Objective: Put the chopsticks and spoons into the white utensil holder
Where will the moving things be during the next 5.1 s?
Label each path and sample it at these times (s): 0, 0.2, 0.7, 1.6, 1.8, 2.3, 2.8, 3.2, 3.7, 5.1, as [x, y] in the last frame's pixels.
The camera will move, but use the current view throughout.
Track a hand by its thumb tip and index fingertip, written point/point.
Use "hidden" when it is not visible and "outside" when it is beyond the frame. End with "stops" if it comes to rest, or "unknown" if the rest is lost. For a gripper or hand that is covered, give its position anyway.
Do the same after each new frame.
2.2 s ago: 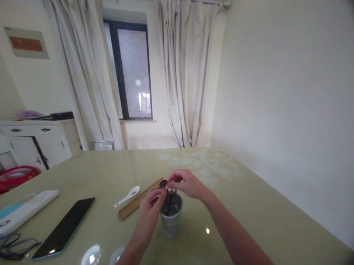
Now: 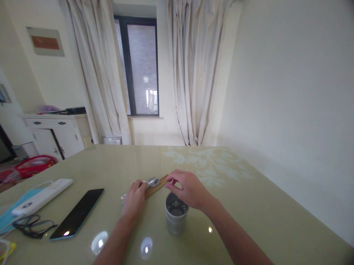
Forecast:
white utensil holder: [177, 213] [177, 213] [177, 213] [169, 193] [161, 188] [162, 186] [162, 186] [162, 186] [190, 207] [191, 222]
slim metal spoon: [149, 186] [149, 186] [151, 186] hidden hidden hidden hidden hidden [144, 194] [144, 194]
left hand: [143, 190]/[148, 186] [143, 189]/[149, 188] [147, 186]/[152, 185] [174, 198]/[168, 181] [165, 189]/[155, 174] [174, 205]/[172, 187] [197, 232]/[203, 219] [166, 187]/[149, 173] [187, 227]/[187, 196] [170, 198]/[174, 194]
right hand: [167, 186]/[166, 184] [167, 186]/[166, 186] [198, 185]/[191, 184] [181, 218]/[185, 188] [185, 213]/[186, 188] [182, 225]/[183, 220] unknown

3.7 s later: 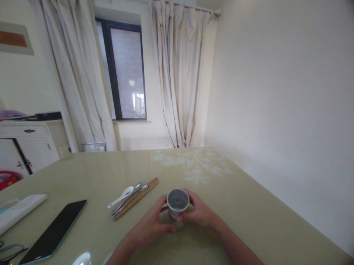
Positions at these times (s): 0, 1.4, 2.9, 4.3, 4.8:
white utensil holder: [178, 205] [179, 218] stops
slim metal spoon: [132, 199] [132, 199] [132, 199] [132, 199] [144, 188]
wooden chopstick: hidden [168, 189] [178, 192] stops
wooden chopstick: hidden hidden [168, 189] [187, 191] [184, 192]
left hand: [175, 224]/[175, 196] [159, 199]/[163, 194] [158, 201]/[164, 192] [138, 199]/[139, 198] [147, 197]/[148, 199]
right hand: [177, 224]/[174, 195] [182, 195]/[176, 192] [184, 194]/[181, 187] [187, 186]/[184, 186] [185, 187]/[183, 186]

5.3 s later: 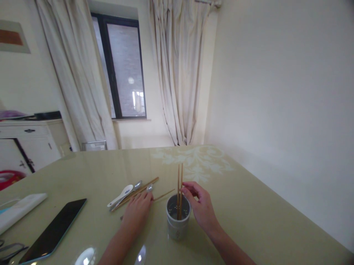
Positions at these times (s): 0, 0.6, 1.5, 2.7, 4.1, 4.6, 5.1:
slim metal spoon: [147, 191] [155, 193] [153, 200] stops
wooden chopstick: [155, 200] [157, 198] [183, 197] [185, 187] [182, 189] stops
wooden chopstick: hidden hidden hidden [141, 191] [180, 200] [202, 178] [185, 189]
left hand: [149, 200]/[152, 201] [153, 201]/[156, 202] [167, 211]/[176, 201] [136, 194]/[138, 193] [170, 211]/[171, 208] [143, 190]/[146, 189] [143, 197]/[145, 199]
right hand: [182, 186]/[180, 185] [180, 188]/[178, 189] [184, 198]/[179, 194] [185, 185]/[183, 184] [180, 206]/[174, 201] [211, 173]/[206, 173] [186, 185]/[185, 190]

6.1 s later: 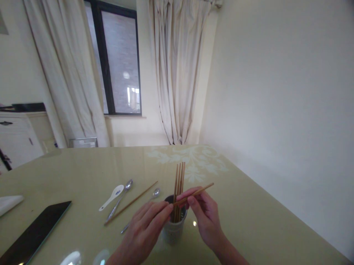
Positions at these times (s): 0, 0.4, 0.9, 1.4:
wooden chopstick: [187, 197] [192, 188] [185, 186] [178, 185]
wooden chopstick: [132, 202] [142, 196] [150, 185] [149, 182]
left hand: [159, 216]/[170, 206] [138, 198]/[140, 199] [146, 194]/[149, 186] [152, 182]/[148, 178]
right hand: [192, 193]/[185, 194] [194, 182]/[189, 175] [185, 187]/[178, 178] [188, 195]/[176, 192]

